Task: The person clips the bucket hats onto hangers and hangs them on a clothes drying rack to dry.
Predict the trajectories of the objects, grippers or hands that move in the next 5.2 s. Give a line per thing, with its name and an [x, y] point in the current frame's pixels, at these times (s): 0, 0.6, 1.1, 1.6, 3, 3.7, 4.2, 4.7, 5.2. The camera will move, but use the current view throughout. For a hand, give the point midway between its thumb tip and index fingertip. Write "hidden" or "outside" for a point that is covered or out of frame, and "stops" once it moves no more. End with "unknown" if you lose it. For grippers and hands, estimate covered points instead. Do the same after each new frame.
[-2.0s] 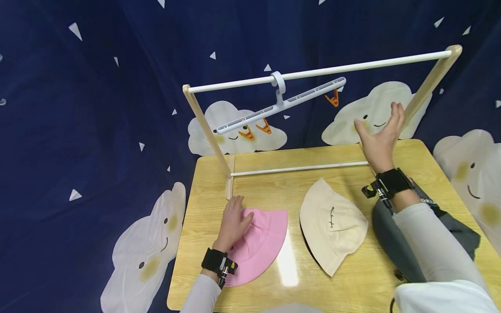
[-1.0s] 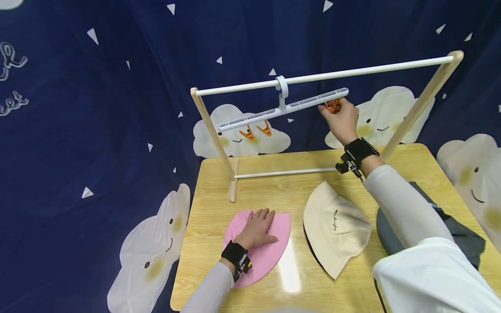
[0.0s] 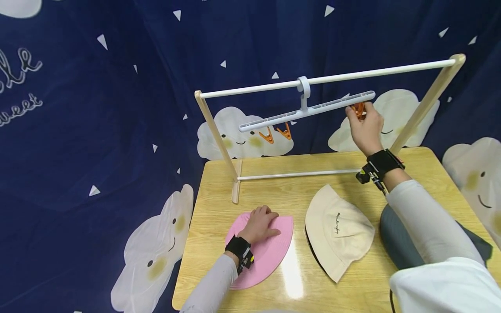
pale blue hanger with orange clips: [305, 111] [313, 111] [318, 109] [317, 111] [312, 111] [312, 110] [310, 112] [306, 112] [304, 113]
pink bucket hat: [259, 247] [258, 247] [258, 247] [260, 246] [286, 195] [309, 175] [323, 171] [334, 171] [343, 175]
left hand: [281, 224] [278, 224] [278, 223] [275, 217] [281, 172] [309, 152] [327, 149] [340, 151] [349, 152]
right hand: [353, 108] [361, 107] [364, 110] [366, 114] [366, 119] [365, 119] [363, 120] [360, 120] [357, 120]

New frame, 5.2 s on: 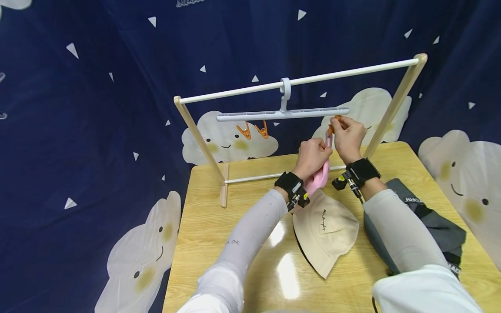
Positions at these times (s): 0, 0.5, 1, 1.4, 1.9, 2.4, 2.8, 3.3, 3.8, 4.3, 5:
pink bucket hat: [322, 172] [325, 175] [320, 175] [322, 173] [325, 172] [331, 167] [338, 165] [338, 166] [335, 168] [333, 176] [333, 176]
left hand: [329, 150] [330, 147] [329, 146] [328, 141] [331, 135] [333, 134] [335, 133] [333, 137] [323, 146] [299, 150] [269, 134]
right hand: [335, 119] [332, 122] [332, 122] [331, 122] [329, 119] [331, 117] [330, 117] [338, 121] [352, 134] [354, 169] [331, 225]

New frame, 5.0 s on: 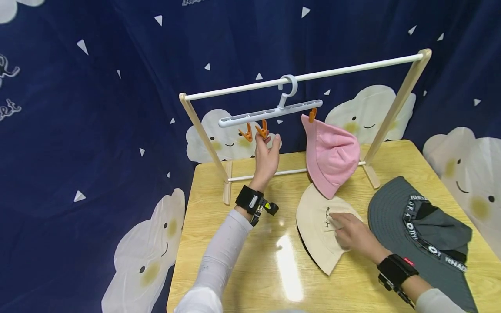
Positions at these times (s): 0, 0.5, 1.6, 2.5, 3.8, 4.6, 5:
pale blue hanger with orange clips: [279, 111] [280, 111] [287, 108] [290, 108] [298, 109] stops
cream bucket hat: [328, 226] [328, 228] [319, 223] [307, 210] [303, 183] [299, 181] [297, 179]
left hand: [272, 131] [272, 121] [274, 119] [278, 119] [286, 124] stops
right hand: [335, 222] [330, 251] [320, 242] [309, 207] [306, 170] [299, 158] [294, 151]

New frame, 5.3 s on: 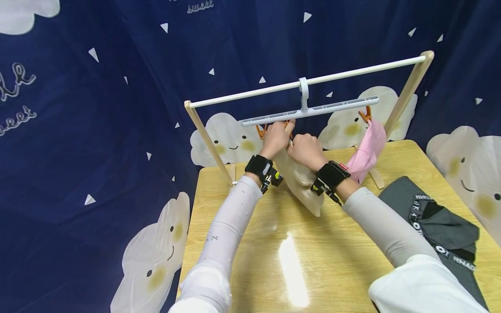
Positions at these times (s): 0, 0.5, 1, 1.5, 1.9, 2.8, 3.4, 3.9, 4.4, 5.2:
pale blue hanger with orange clips: [305, 112] [305, 112] [304, 110] [301, 107] [299, 107] stops
cream bucket hat: [300, 178] [296, 177] [296, 176] [292, 170] [293, 164] stops
dark gray bucket hat with lettered band: [427, 230] [427, 230] [427, 230] [427, 230] [427, 230] [427, 230] [424, 237] [421, 239] [417, 240] [402, 238]
left hand: [292, 128] [293, 128] [289, 127] [285, 120] [280, 127] [263, 128] [271, 124] [265, 120] stops
right hand: [296, 149] [296, 147] [292, 150] [289, 161] [292, 164] [377, 192] [458, 244] [466, 269] [452, 269] [427, 263]

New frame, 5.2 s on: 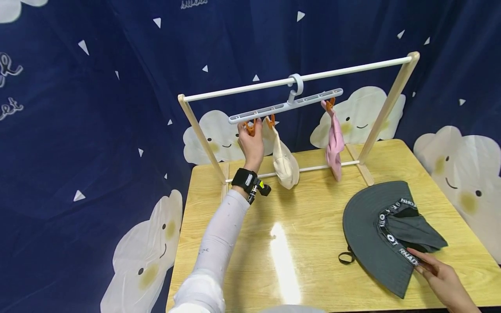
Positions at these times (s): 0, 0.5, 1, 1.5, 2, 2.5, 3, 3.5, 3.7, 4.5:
dark gray bucket hat with lettered band: [390, 233] [383, 224] [377, 214] [375, 205] [358, 200] [355, 208] [336, 221] [302, 219] [295, 221] [269, 218]
left hand: [257, 120] [259, 121] [260, 124] [262, 122] [264, 130] [265, 131] [267, 131] stops
right hand: [413, 257] [401, 244] [398, 227] [398, 215] [377, 206] [363, 200] [342, 197] [309, 193] [299, 194] [267, 178]

